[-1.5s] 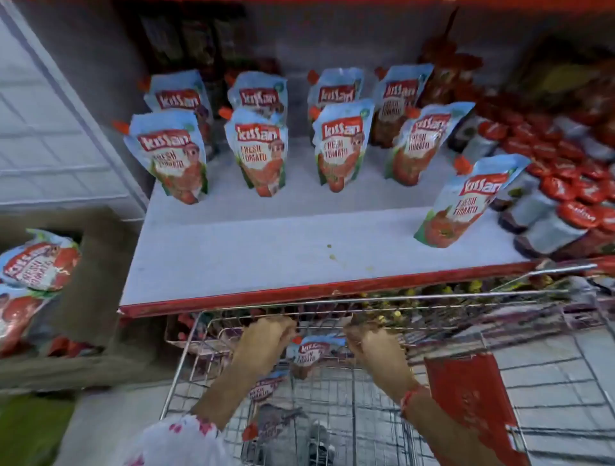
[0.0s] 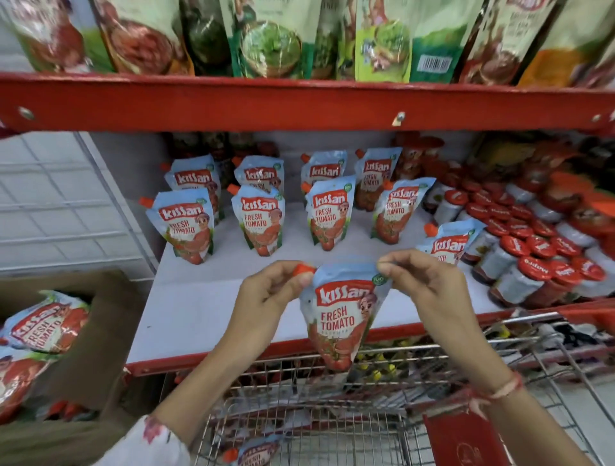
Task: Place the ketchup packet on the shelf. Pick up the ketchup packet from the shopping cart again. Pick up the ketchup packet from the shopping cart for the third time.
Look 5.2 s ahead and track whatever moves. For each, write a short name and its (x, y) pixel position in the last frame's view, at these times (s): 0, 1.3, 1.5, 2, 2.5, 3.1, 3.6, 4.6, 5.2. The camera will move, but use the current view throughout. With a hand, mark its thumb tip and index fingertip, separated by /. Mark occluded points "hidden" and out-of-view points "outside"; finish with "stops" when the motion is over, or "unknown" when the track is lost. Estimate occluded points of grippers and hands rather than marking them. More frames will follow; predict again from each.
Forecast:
blue Kissan ketchup pouch: (341, 315) (352, 268) stops
blue Kissan ketchup pouch: (256, 453) (256, 453) (256, 453) (257, 452) (254, 454) (240, 380) (258, 293) (260, 300) (260, 300)
left hand: (308, 277)/(315, 274) (304, 289)/(304, 280) (279, 356)/(280, 347) (235, 460)/(236, 449) (235, 440)/(236, 429) (206, 336)/(215, 324) (227, 259)/(229, 256) (240, 392)/(242, 385) outside
right hand: (386, 265)/(379, 267) (361, 277)/(361, 266) (318, 345)/(314, 338) (283, 441)/(280, 431) (295, 421)/(283, 422) (297, 322)/(292, 322) (298, 249)/(295, 252) (291, 380)/(285, 369) outside

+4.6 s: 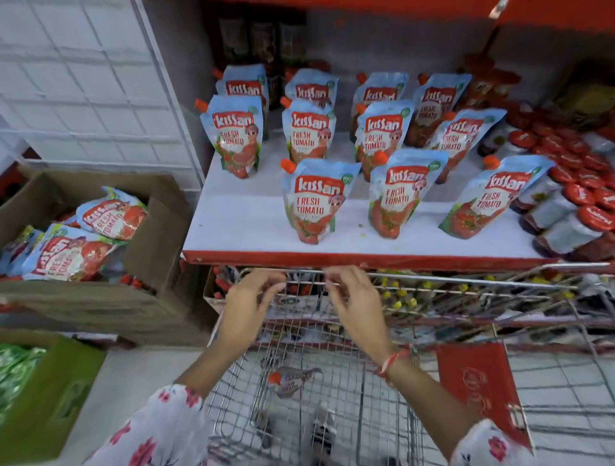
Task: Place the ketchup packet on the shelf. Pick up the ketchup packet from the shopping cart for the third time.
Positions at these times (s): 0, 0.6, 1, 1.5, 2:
blue Kissan ketchup pouch: (291, 380) (293, 378) (291, 362) (256, 274) (225, 200)
left hand: (283, 283)/(284, 279) (276, 376)/(277, 369) (276, 355)/(272, 342) (227, 250)/(227, 236) (197, 172)/(194, 161)
right hand: (329, 281)/(324, 271) (323, 370)/(314, 366) (319, 339)/(308, 336) (288, 235)/(286, 227) (250, 155)/(248, 156)

